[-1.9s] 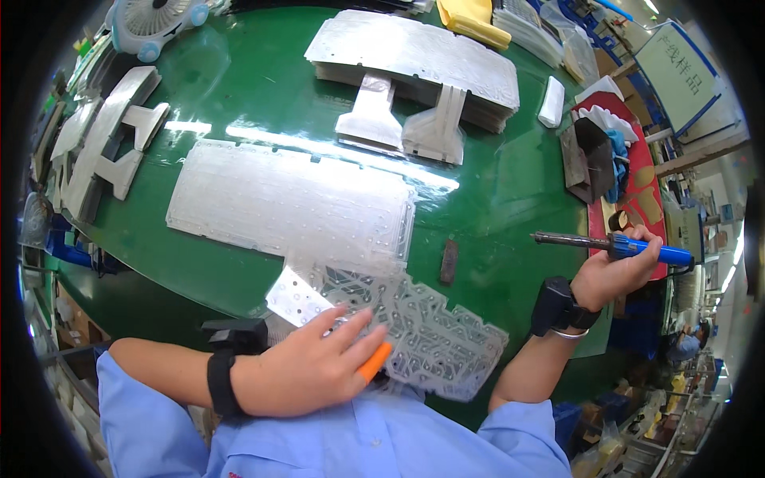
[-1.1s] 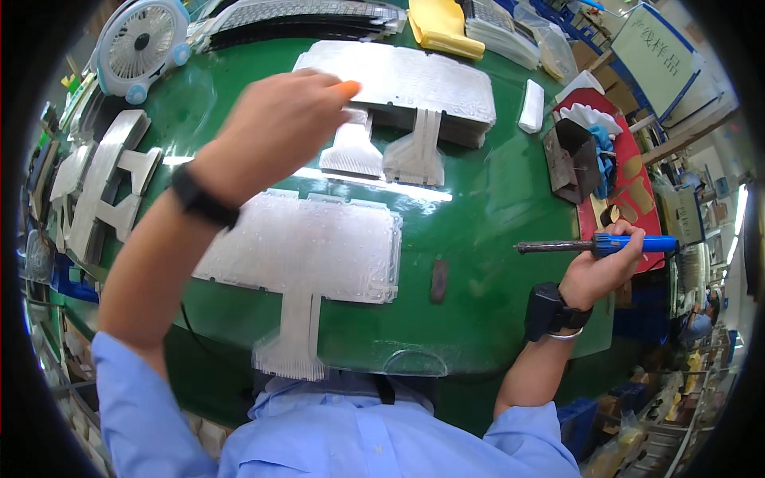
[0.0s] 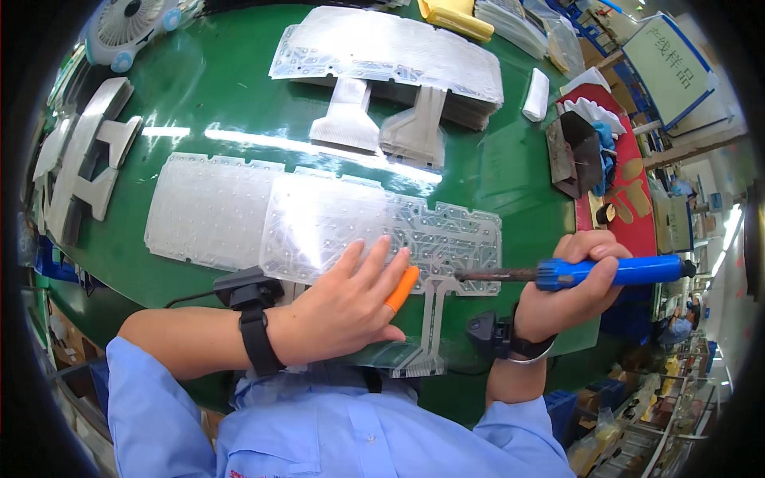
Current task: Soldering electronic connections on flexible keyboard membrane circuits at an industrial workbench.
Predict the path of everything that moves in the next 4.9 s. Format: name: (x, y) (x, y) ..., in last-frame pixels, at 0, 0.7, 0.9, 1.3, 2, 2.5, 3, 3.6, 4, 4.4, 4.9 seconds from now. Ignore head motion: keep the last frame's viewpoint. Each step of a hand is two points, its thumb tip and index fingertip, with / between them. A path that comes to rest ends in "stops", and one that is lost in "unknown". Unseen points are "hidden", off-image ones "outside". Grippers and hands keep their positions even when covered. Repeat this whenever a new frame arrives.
blue soldering iron: (574, 274) (546, 270) (588, 265) (601, 253) (613, 251) (604, 248) (606, 249) (565, 286) (543, 269) (566, 268) (606, 262)
translucent keyboard membrane sheet: (382, 235) (381, 235) (387, 235) (388, 232) (271, 215) (260, 215) stops
translucent keyboard membrane sheet: (388, 54) (388, 54) (388, 54) (388, 54) (388, 54) (402, 50) (397, 53) (383, 241) (384, 235) stops
left hand: (395, 336)/(403, 272) (398, 338)/(406, 275) (408, 332)/(418, 278) (409, 343)/(433, 278) (212, 260)/(233, 237) (280, 112)/(302, 60) (363, 80)/(372, 71) (385, 341)/(399, 279) (392, 340)/(410, 273) (397, 336)/(410, 278) (408, 327)/(431, 281)
right hand: (617, 256)/(601, 248) (563, 250)/(559, 243) (634, 244)/(611, 242) (648, 240)/(623, 237) (654, 248)/(636, 246) (643, 244)/(622, 243) (642, 246)/(625, 238) (583, 274)/(575, 260) (558, 250)/(551, 249) (595, 245)/(585, 244) (653, 250)/(629, 244)

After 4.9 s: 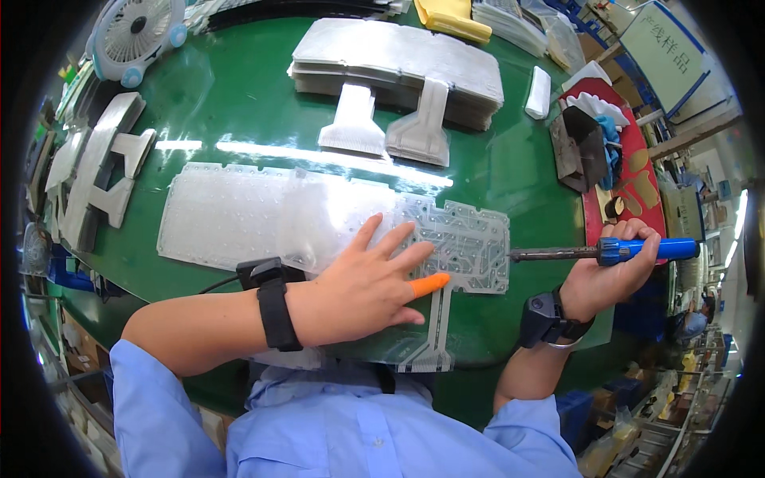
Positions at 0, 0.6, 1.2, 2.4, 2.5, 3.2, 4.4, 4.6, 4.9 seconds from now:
blue soldering iron: (612, 251) (616, 242) (611, 242) (604, 256) (596, 258) (555, 251) (618, 250) (617, 244) (614, 243)
translucent keyboard membrane sheet: (397, 233) (346, 299) (264, 215) (264, 215) (264, 215) (264, 215) (264, 215) (264, 215) hidden
translucent keyboard membrane sheet: (400, 56) (400, 56) (400, 56) (390, 243) (393, 244) (395, 236) (392, 331) (357, 322) (279, 219)
left hand: (418, 324)/(439, 278) (324, 384)/(338, 367) (224, 151)/(236, 125) (355, 303)/(375, 268) (365, 310)/(383, 270) (397, 339)/(409, 269) (336, 378)/(369, 329) (305, 350)/(329, 322) (208, 256)/(219, 234)
right hand: (659, 236)/(635, 232) (658, 236)/(638, 232) (652, 235)/(636, 232) (645, 244)/(627, 239) (635, 242)/(618, 238) (544, 233)/(545, 234) (661, 241)/(642, 237) stops

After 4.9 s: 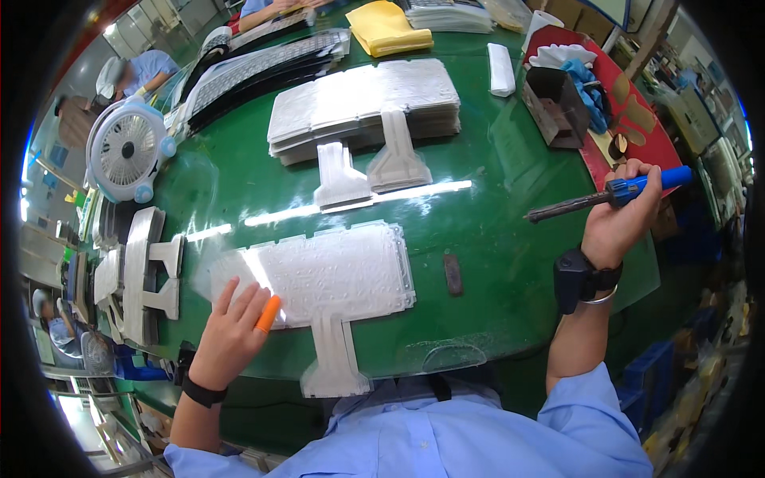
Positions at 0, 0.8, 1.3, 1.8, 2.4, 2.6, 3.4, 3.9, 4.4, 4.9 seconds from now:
blue soldering iron: (617, 192) (613, 197) (635, 209) (545, 230) (556, 221) (598, 208) (611, 178) (628, 177) (607, 155) (607, 168)
translucent keyboard membrane sheet: (308, 277) (290, 278) (290, 278) (290, 278) (290, 278) (290, 278) (290, 278) hidden hidden hidden
translucent keyboard membrane sheet: (363, 94) (370, 109) (406, 248) (408, 259) (406, 257) (410, 257) (398, 281) (255, 283) stops
left hand: (261, 321)/(265, 301) (329, 137)/(332, 130) (392, 286)/(388, 258) (433, 335)/(421, 280) (446, 331)/(435, 274) (456, 331)/(457, 275) (372, 320)/(379, 290) (343, 329)/(337, 290) (435, 351)/(433, 315) (401, 223)/(401, 198)
right hand: (660, 170)/(640, 171) (651, 167)/(633, 174) (678, 187)/(660, 191) (537, 216)/(539, 211) (579, 187)/(570, 191) (633, 172)/(611, 180) (650, 163)/(631, 157) (645, 165)/(639, 157) (630, 139)/(613, 136) (627, 156)/(622, 150)

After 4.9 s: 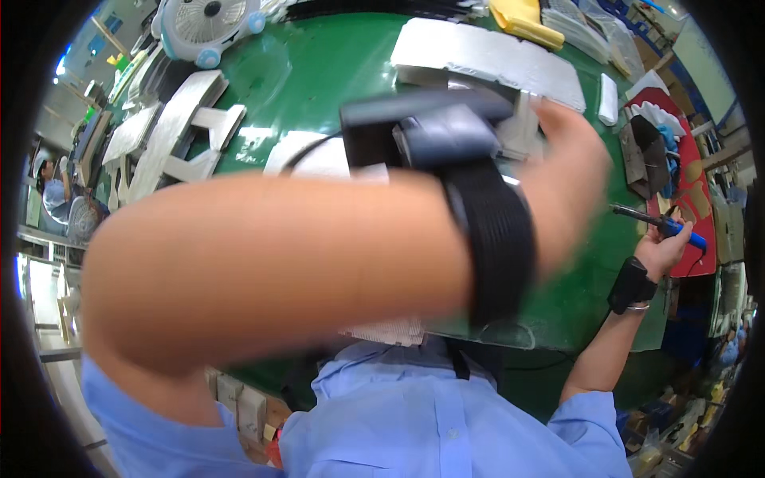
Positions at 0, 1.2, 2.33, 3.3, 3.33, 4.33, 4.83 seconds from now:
blue soldering iron: (663, 225) (656, 245) (660, 244) (676, 244) (677, 244) (670, 237) (687, 255)
translucent keyboard membrane sheet: (490, 57) (485, 214) (493, 219) (442, 211) (430, 204) (401, 178) (401, 178)
translucent keyboard membrane sheet: hidden (495, 59) (495, 59) (495, 59) (495, 59) (499, 64) (499, 198)
left hand: (515, 182)/(523, 160) (493, 298)/(494, 243) (513, 309)/(526, 256) (386, 266)/(404, 246) (363, 242)/(379, 222) (464, 75)/(466, 67) (478, 213)/(486, 191)
right hand: (682, 224)/(679, 217) (688, 229)/(676, 230) (691, 224)/(676, 227) (710, 241)/(696, 237) (710, 241)/(695, 237) (697, 229)/(683, 227) (718, 256)/(703, 253)

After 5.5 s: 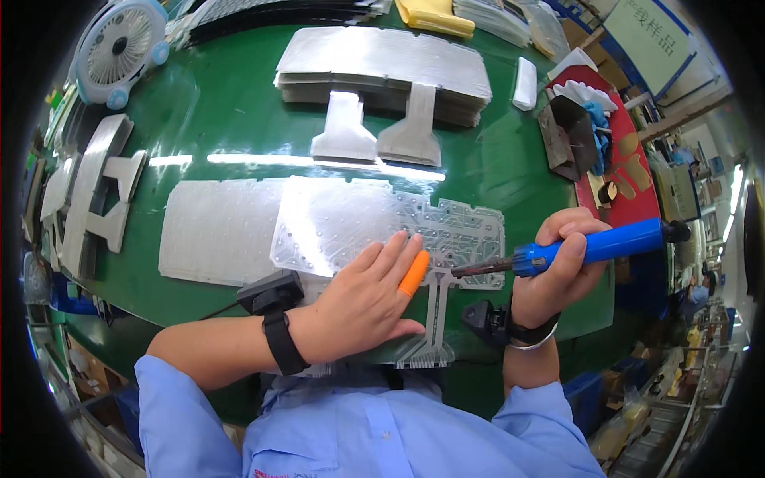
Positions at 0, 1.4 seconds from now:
blue soldering iron: (562, 252) (592, 242)
left hand: (420, 329)/(416, 261) (425, 320)/(434, 268)
right hand: (573, 234)/(565, 228) (631, 221)/(614, 221)

